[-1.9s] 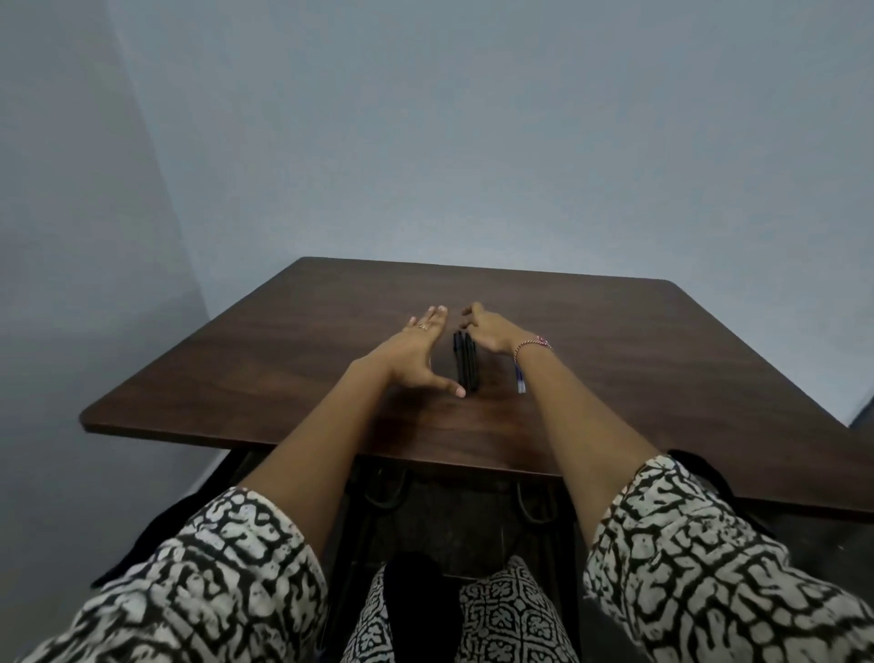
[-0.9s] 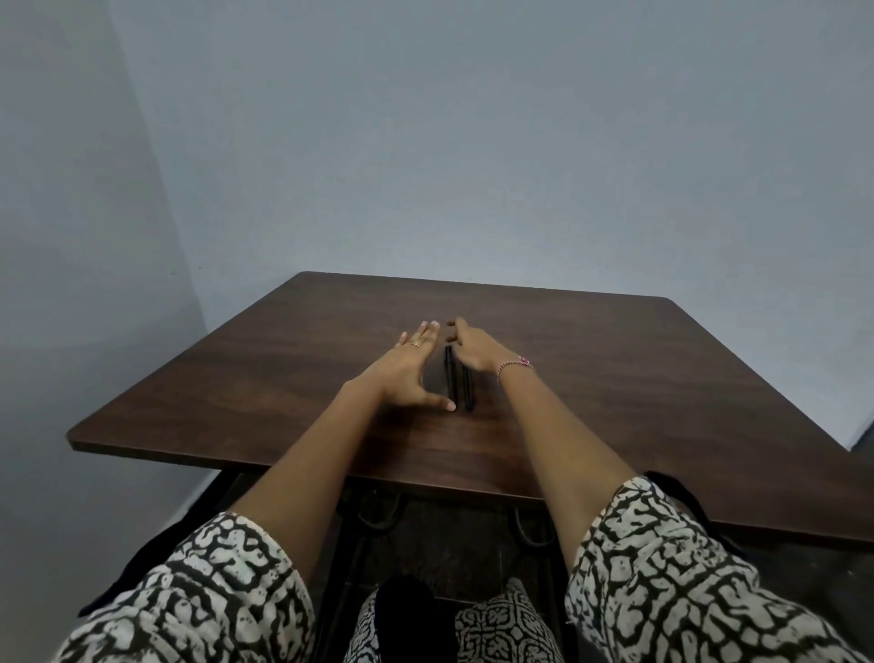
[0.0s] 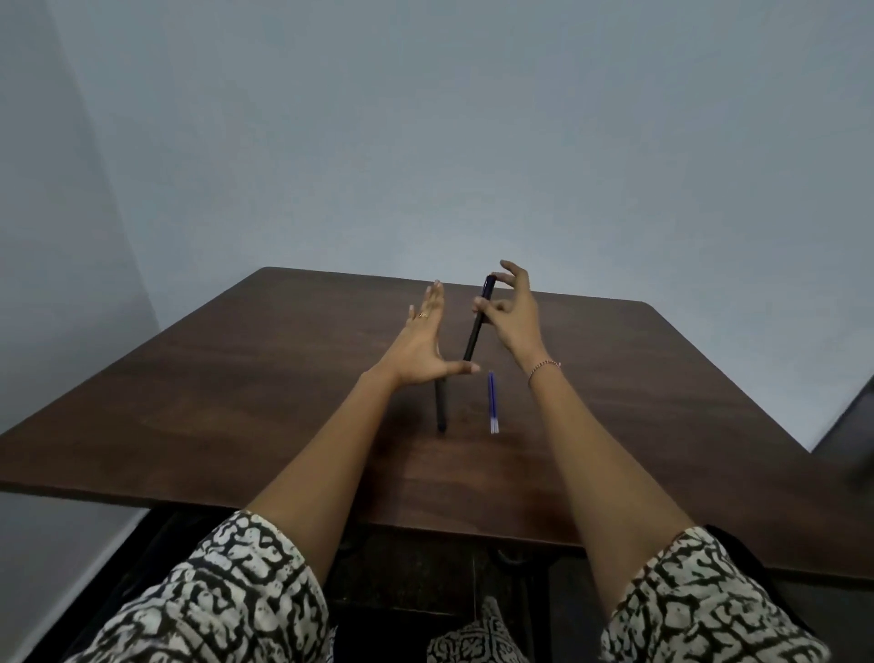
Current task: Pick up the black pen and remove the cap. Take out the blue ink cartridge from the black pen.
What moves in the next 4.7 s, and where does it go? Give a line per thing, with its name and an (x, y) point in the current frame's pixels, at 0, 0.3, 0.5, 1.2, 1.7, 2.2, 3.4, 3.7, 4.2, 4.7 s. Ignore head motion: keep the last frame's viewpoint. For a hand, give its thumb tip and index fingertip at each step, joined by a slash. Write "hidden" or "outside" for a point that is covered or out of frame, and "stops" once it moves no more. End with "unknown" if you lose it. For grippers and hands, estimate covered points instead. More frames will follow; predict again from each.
black pen barrel: (475, 329) (471, 313) (471, 321) (451, 305) (447, 302) (437, 307) (475, 312) (472, 313) (459, 320) (452, 338)
black pen cap: (489, 287) (486, 271) (478, 276) (429, 269) (428, 268) (409, 265) (413, 345) (419, 352) stops
blue and black pen tip section: hidden hidden hidden hidden hidden hidden (473, 269) (472, 268) (460, 270) (451, 287)
left hand: (482, 363)/(438, 280) (464, 284)/(453, 275) (471, 286)/(472, 286) (436, 281)/(432, 274) (434, 281)/(448, 278) (419, 272)/(428, 278) (422, 337)/(409, 339) (433, 338)/(406, 347) (439, 278)/(451, 278) (449, 286)/(459, 277)
right hand: (477, 302)/(500, 267) (473, 286)/(493, 272) (468, 295)/(482, 283) (447, 314)/(440, 310) (449, 303)/(444, 302) (438, 307)/(440, 315) (478, 300)/(477, 302) (474, 298)/(474, 299) (458, 305)/(455, 306) (448, 323)/(446, 322)

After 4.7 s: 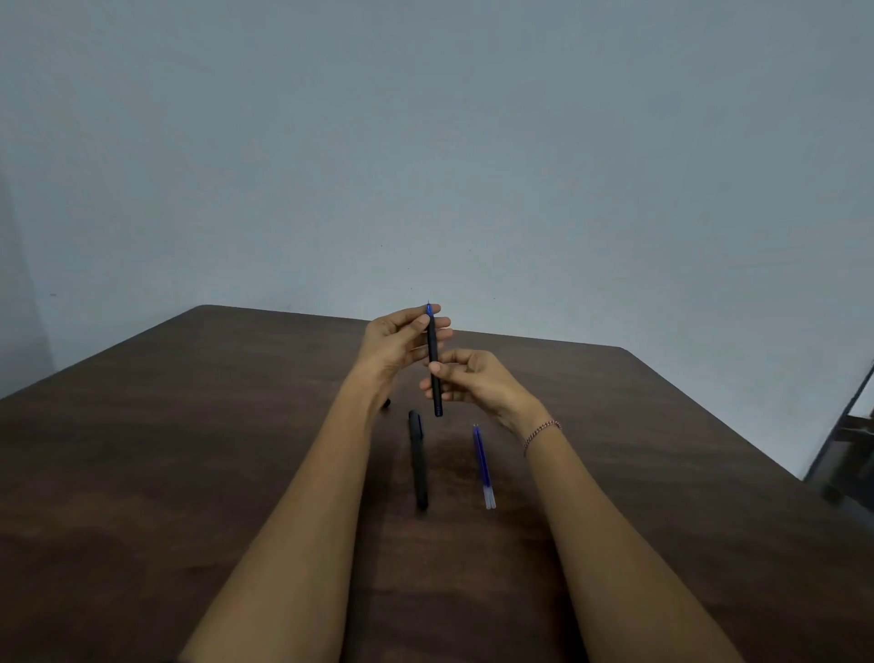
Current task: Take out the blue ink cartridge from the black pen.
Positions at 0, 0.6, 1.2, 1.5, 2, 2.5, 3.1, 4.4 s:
right hand: (426, 365)/(423, 363) (431, 349)/(421, 357) (432, 355)/(431, 363) (436, 349)/(429, 357) (434, 354)/(432, 363) (428, 360)/(437, 362) (425, 357)/(432, 353) (432, 355)/(433, 340)

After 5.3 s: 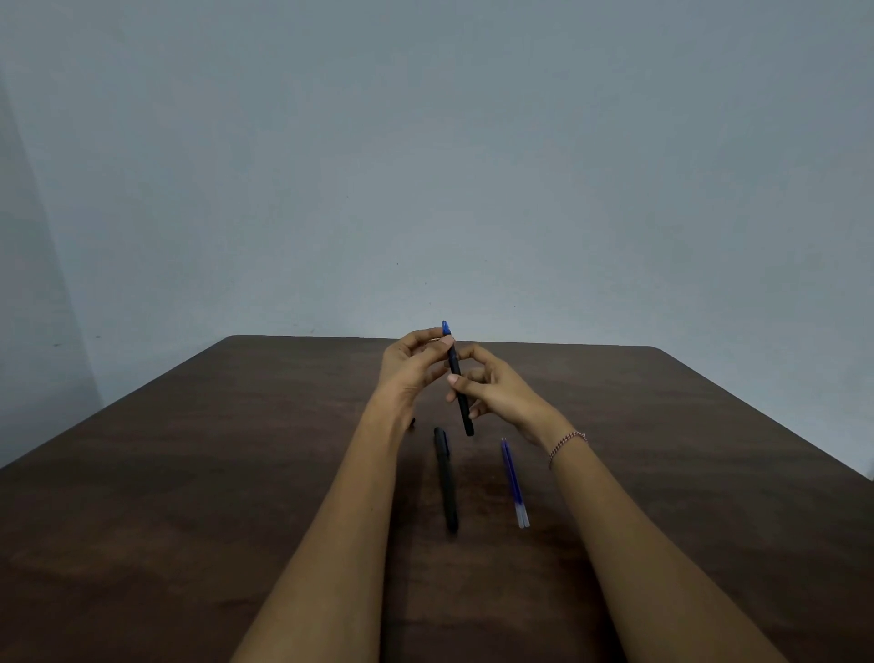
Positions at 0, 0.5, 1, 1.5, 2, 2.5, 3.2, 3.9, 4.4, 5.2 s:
blue and black pen tip section: (448, 339) (434, 342) (429, 336) (408, 328) (371, 338) (373, 376) (376, 427) stops
blue ink cartridge: hidden hidden (442, 360) (438, 368) (455, 356) (466, 348) (465, 352) (456, 356) (447, 361) (422, 357)
left hand: (451, 342)/(445, 334) (444, 338)/(437, 329) (431, 337)/(426, 324) (409, 325)/(397, 319) (372, 337)/(358, 323) (361, 384)/(367, 384) (380, 409)/(367, 407) (423, 350)/(421, 349) (452, 359)/(449, 360) (417, 339)/(409, 339)
right hand: (445, 372)/(444, 361) (441, 381)/(441, 368) (443, 383)/(443, 362) (439, 395)/(440, 373) (443, 388)/(453, 337) (449, 380)/(470, 311) (447, 383)/(470, 318) (441, 388)/(464, 327) (437, 393)/(458, 353) (436, 399)/(442, 374)

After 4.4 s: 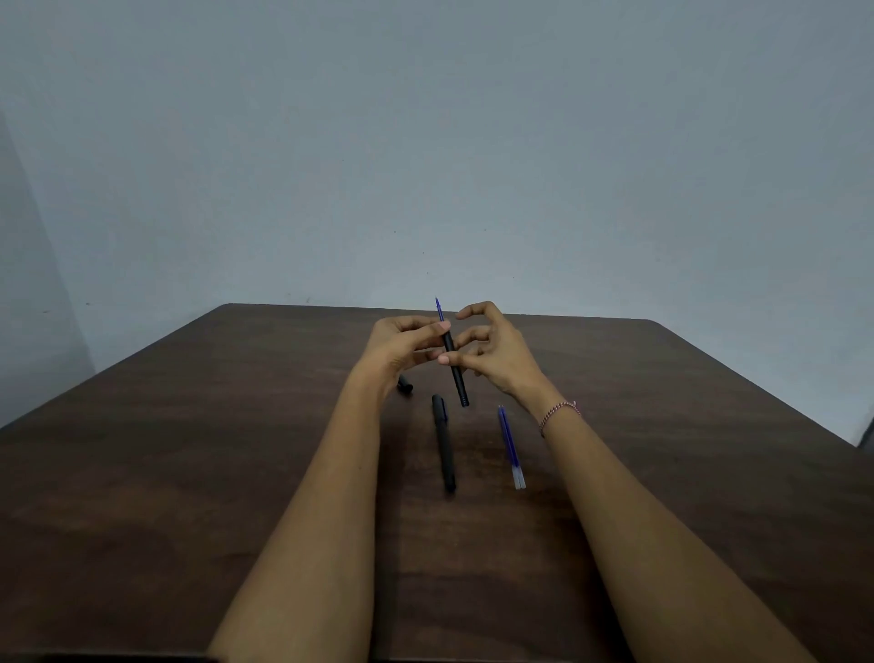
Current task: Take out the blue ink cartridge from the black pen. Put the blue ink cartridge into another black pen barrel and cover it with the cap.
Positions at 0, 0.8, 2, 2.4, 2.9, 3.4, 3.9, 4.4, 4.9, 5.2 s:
black pen barrel: (456, 369) (456, 373) (458, 368) (455, 359) (452, 361) (469, 337) (457, 347) (469, 354) stops
blue ink cartridge: (445, 328) (420, 323) (382, 356) (309, 409) (308, 432) stops
left hand: (451, 326)/(447, 327) (415, 305)/(407, 305) (383, 335)/(375, 335) (328, 393)/(311, 388) (329, 419)/(305, 405) (437, 329)/(435, 325) (466, 352)/(452, 343) (480, 361)/(464, 345) stops
right hand: (435, 360)/(457, 320) (434, 366)/(440, 341) (449, 357)/(454, 337) (448, 346)/(454, 324) (442, 345)/(446, 323) (457, 323)/(472, 300) (454, 323)/(462, 304) (497, 393)/(505, 381) (511, 425)/(505, 394) (510, 413)/(505, 388)

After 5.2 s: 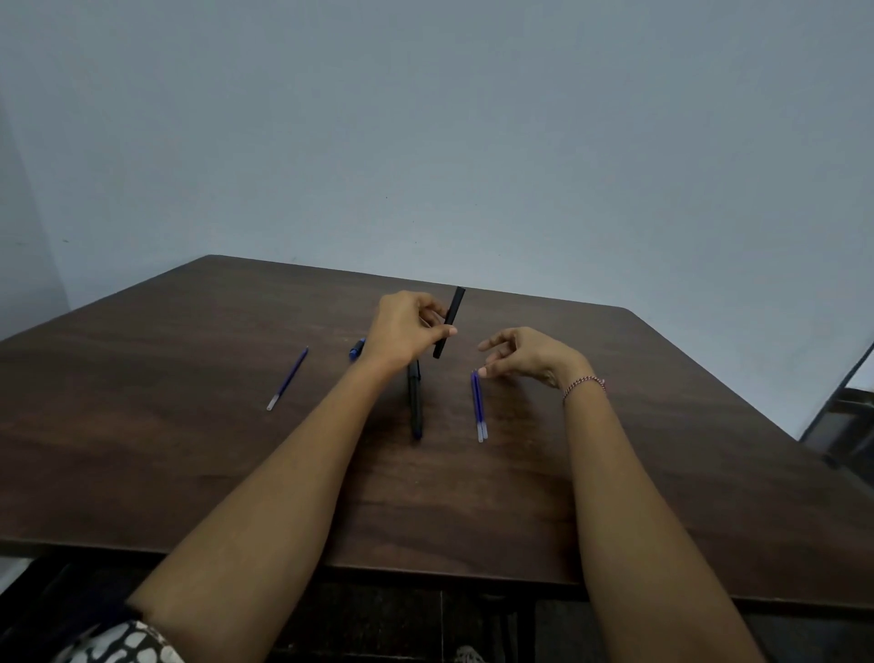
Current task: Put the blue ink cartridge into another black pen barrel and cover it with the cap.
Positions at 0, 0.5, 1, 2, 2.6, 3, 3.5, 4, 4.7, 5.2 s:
black pen barrel: (449, 323) (449, 322) (449, 322) (450, 326) (450, 323) (449, 318) (441, 311) (364, 288) (346, 280) (348, 280)
blue and black pen tip section: (356, 350) (356, 350) (356, 350) (356, 350) (356, 350) (356, 350) (356, 350) (356, 350) (358, 349) (374, 332)
blue ink cartridge: (482, 406) (498, 404) (518, 411) (526, 266) (484, 292) (473, 295) (463, 285) (374, 259) (352, 252) (348, 251)
left hand: (457, 328)/(443, 310) (456, 327)/(442, 309) (456, 328)/(443, 309) (454, 336)/(448, 320) (453, 330)/(451, 312) (451, 325)/(451, 309) (447, 317)/(443, 304) (364, 294)/(359, 285) (341, 287)/(340, 277) (348, 288)/(344, 279)
right hand: (481, 377)/(479, 354) (497, 370)/(486, 352) (505, 388)/(506, 378) (552, 251)/(571, 239) (516, 260)/(517, 260) (504, 265)/(492, 274) (497, 265)/(484, 271) (424, 300)/(420, 309) (367, 315)/(364, 318) (366, 325)/(369, 319)

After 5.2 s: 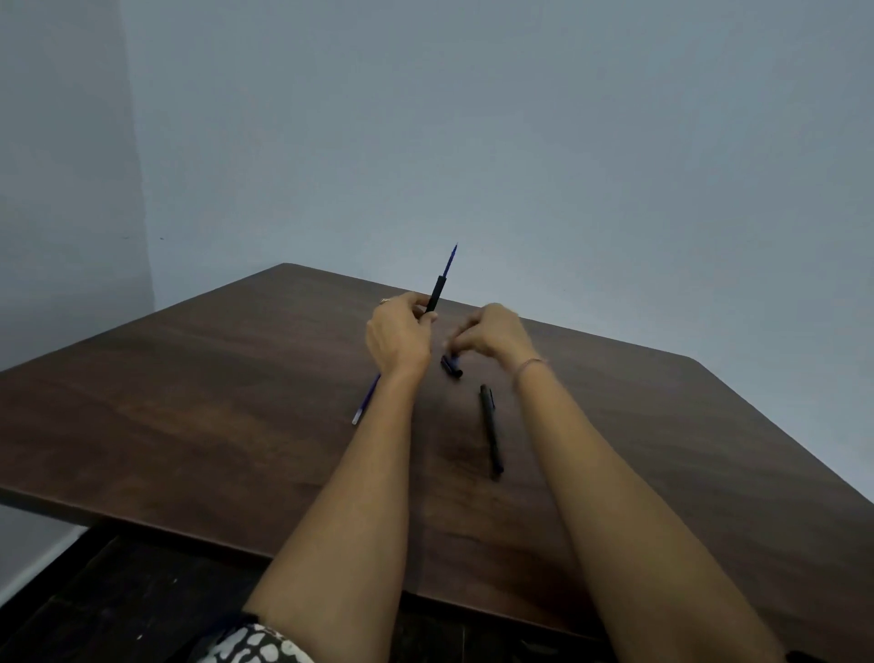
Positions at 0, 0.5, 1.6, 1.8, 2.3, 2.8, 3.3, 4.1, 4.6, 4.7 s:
black pen barrel: (432, 303) (492, 339) (512, 355) (512, 355) (513, 352) (515, 353) (514, 351) (524, 357) stops
blue and black pen tip section: (452, 357) (593, 343) (597, 319) (590, 321) (567, 328) stops
blue ink cartridge: (442, 276) (518, 318) (542, 341) (544, 340) hidden hidden hidden hidden hidden hidden
left hand: (430, 311)/(427, 302) (493, 345)/(491, 332) (512, 359)/(513, 344) (512, 358)/(514, 345) (514, 356)/(515, 343) (514, 355)/(517, 343) (514, 354)/(516, 341) (526, 363)/(526, 348) stops
right hand: (446, 349)/(449, 343) (589, 336)/(599, 329) (595, 314)/(615, 310) (587, 315)/(605, 311) (567, 318)/(579, 313) (566, 320)/(578, 316) (575, 311)/(578, 304) (565, 317)/(568, 304) (577, 318)/(577, 300) (576, 316)/(576, 301)

